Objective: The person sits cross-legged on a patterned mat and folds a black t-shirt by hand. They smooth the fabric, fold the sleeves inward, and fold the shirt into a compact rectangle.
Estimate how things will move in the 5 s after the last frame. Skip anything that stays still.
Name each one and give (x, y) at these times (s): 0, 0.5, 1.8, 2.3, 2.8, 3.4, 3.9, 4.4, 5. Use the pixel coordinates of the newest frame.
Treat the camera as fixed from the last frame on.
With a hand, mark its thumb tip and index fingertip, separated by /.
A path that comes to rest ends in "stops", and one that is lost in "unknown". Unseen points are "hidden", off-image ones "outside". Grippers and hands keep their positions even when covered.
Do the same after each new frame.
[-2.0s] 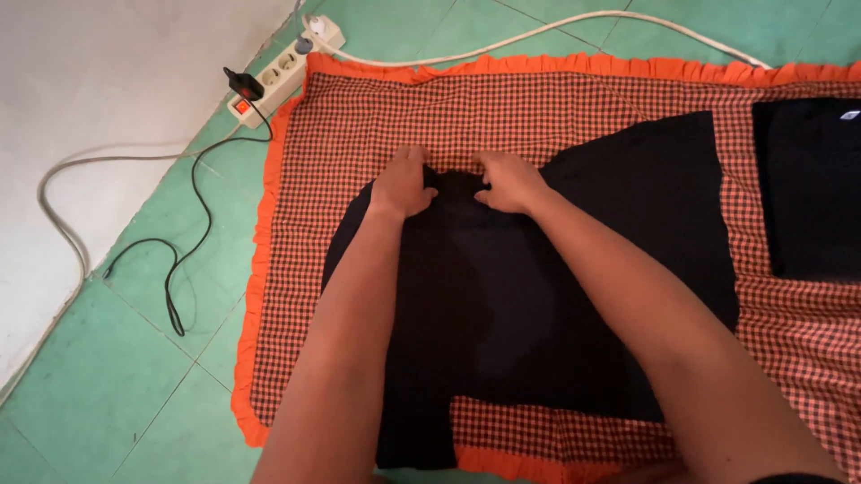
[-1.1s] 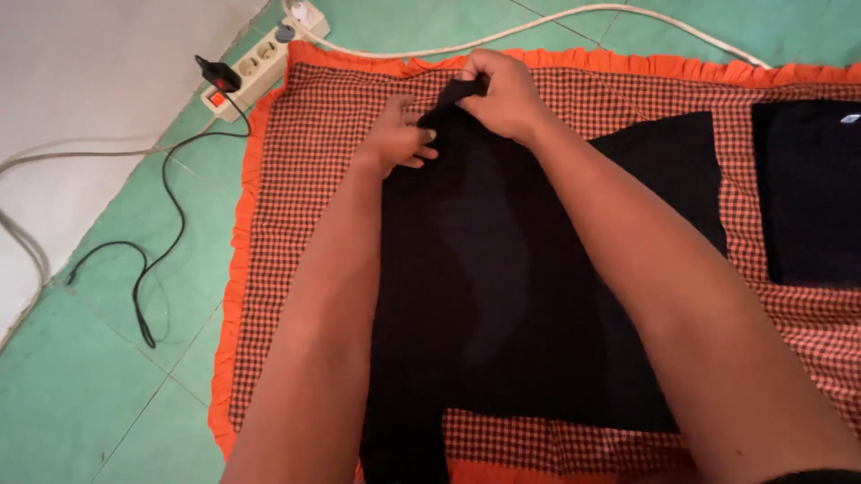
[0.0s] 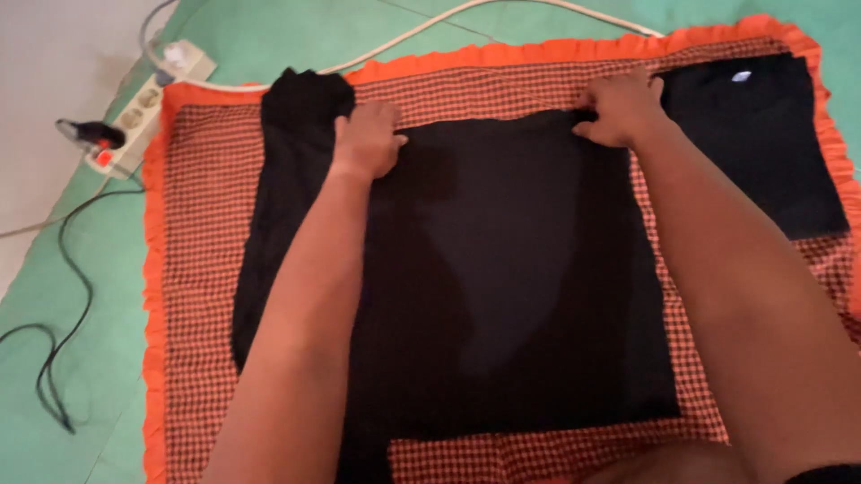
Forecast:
black t-shirt: (464, 276) (458, 274) (436, 281) (436, 281) (436, 281) (436, 281) (446, 277) (442, 279) (447, 261)
left hand: (403, 139)/(395, 122) (388, 123)/(379, 120) (522, 208)/(514, 166) (443, 199)/(422, 153) (431, 324)/(399, 270) (339, 387)/(334, 376) (270, 345)/(232, 332) (231, 362)/(227, 354) (230, 365)/(231, 360)
right hand: (575, 129)/(580, 108) (604, 100)/(627, 87) (532, 181)/(555, 130) (551, 193)/(596, 136) (597, 289)/(638, 227) (482, 385)/(494, 356) (365, 463)/(356, 426) (261, 252)/(236, 234) (261, 216)/(250, 218)

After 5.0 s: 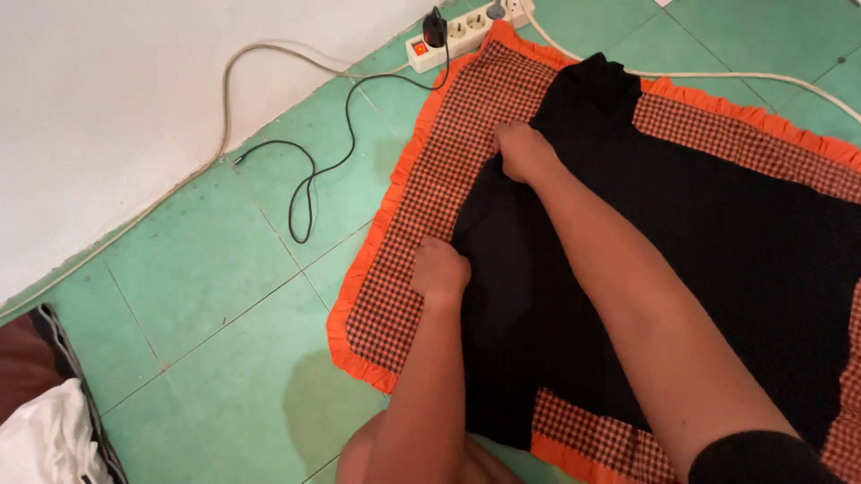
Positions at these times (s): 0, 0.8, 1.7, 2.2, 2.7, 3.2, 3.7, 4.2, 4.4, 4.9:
black t-shirt: (646, 269) (642, 278) (641, 273) (641, 272) (644, 276) (650, 288) (653, 297) stops
left hand: (436, 257)/(433, 253) (430, 248)/(429, 249) (457, 241)/(445, 239) (437, 244)/(437, 245) (434, 245)/(432, 243) (453, 296)/(446, 295) (451, 304)/(439, 298) (463, 290)/(452, 290) (451, 282)/(444, 284) (442, 281)/(435, 280)
right hand: (507, 156)/(497, 152) (493, 178)/(497, 168) (500, 168)/(495, 158) (529, 130)/(529, 120) (518, 164)/(518, 140) (542, 375)/(542, 362) (465, 391)/(484, 378) (456, 366)/(460, 334) (450, 378)/(449, 368) (474, 403)/(475, 383)

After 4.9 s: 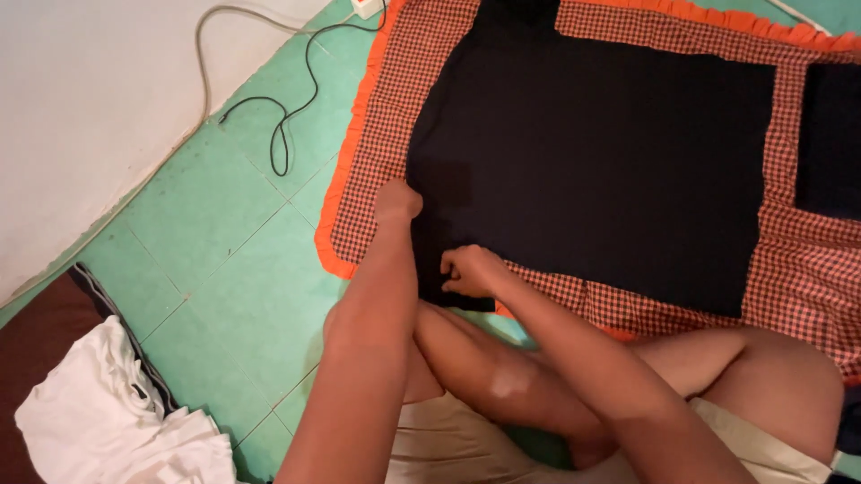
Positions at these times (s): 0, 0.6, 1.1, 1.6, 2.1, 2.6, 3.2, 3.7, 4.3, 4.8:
black t-shirt: (581, 159) (581, 161) (585, 159) (590, 156) (589, 151) (592, 135) (597, 130) (602, 129) stops
left hand: (406, 193)/(403, 197) (515, 235)/(498, 221) (507, 259)/(504, 243) (502, 250)/(494, 239) (462, 221)/(457, 223) (464, 165)/(474, 161) (469, 142)/(477, 141) (472, 135)/(480, 135) (480, 122)/(489, 118) (493, 115)/(503, 111)
right hand: (445, 286)/(444, 271) (611, 272)/(622, 258) (668, 299)/(677, 285) (693, 288)/(697, 275) (714, 282)/(719, 276) (754, 233)/(752, 224) (751, 197)/(752, 187) (744, 208)/(751, 183) (736, 212)/(761, 169) (734, 205)/(751, 165)

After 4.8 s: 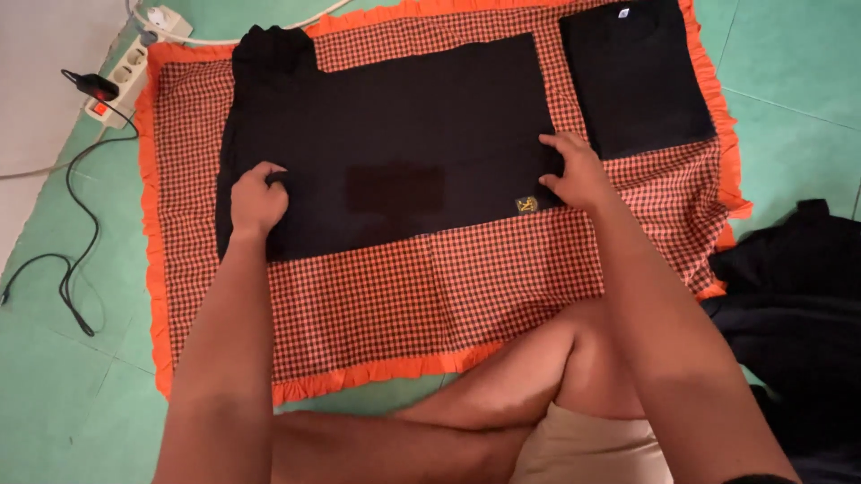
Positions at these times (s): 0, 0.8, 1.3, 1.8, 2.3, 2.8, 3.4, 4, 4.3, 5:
left hand: (274, 186)/(287, 176) (275, 181)/(286, 172) (282, 182)/(284, 172) (458, 233)/(445, 189) (405, 242)/(389, 198) (268, 264)/(247, 239) (249, 247)/(248, 238) (225, 265)/(237, 245) (221, 267)/(233, 254) (221, 266)/(231, 247)
right hand: (542, 178)/(538, 137) (548, 192)/(537, 139) (540, 179)/(541, 140) (481, 205)/(497, 157) (480, 210)/(494, 159) (386, 215)/(361, 185) (278, 179)/(281, 176) (240, 139)/(245, 131) (243, 137)/(234, 155) (278, 137)/(264, 151)

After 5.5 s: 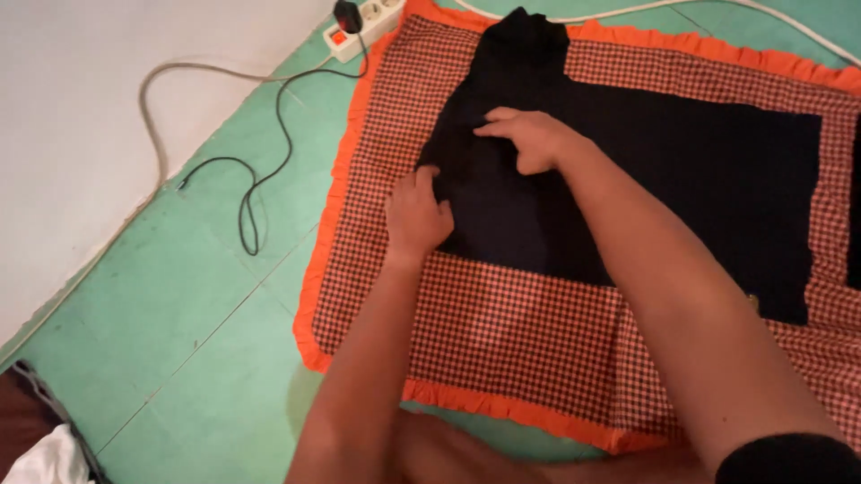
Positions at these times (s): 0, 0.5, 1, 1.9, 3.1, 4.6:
left hand: (442, 206)/(434, 172) (473, 156)/(476, 133) (459, 117)/(449, 109) (432, 241)/(409, 214) (409, 238)/(400, 233) (473, 204)/(459, 173)
right hand: (527, 158)/(478, 135) (520, 173)/(477, 154) (520, 156)/(510, 142) (479, 148)/(454, 132) (504, 157)/(455, 127) (515, 131)/(515, 98)

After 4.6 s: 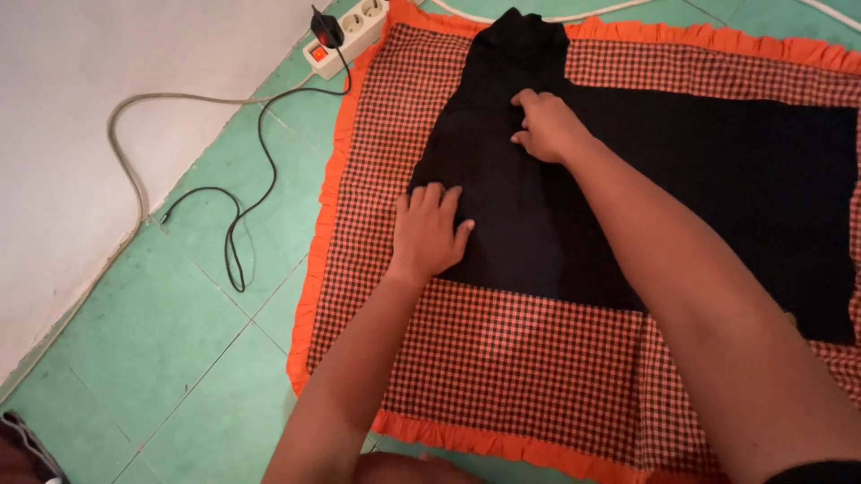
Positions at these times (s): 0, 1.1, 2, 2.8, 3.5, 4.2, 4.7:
black t-shirt: (619, 199) (601, 193) stops
left hand: (472, 221)/(456, 188) (462, 169)/(454, 161) (733, 311)/(736, 263) (757, 321)/(744, 263) (757, 323)/(744, 264) (757, 322)/(736, 258) (759, 324)/(738, 259)
right hand: (515, 139)/(513, 102) (451, 240)/(466, 178) (804, 284)/(814, 257) (788, 300)/(794, 279) (816, 289)/(829, 258) (832, 290)/(823, 262) (764, 295)/(774, 250)

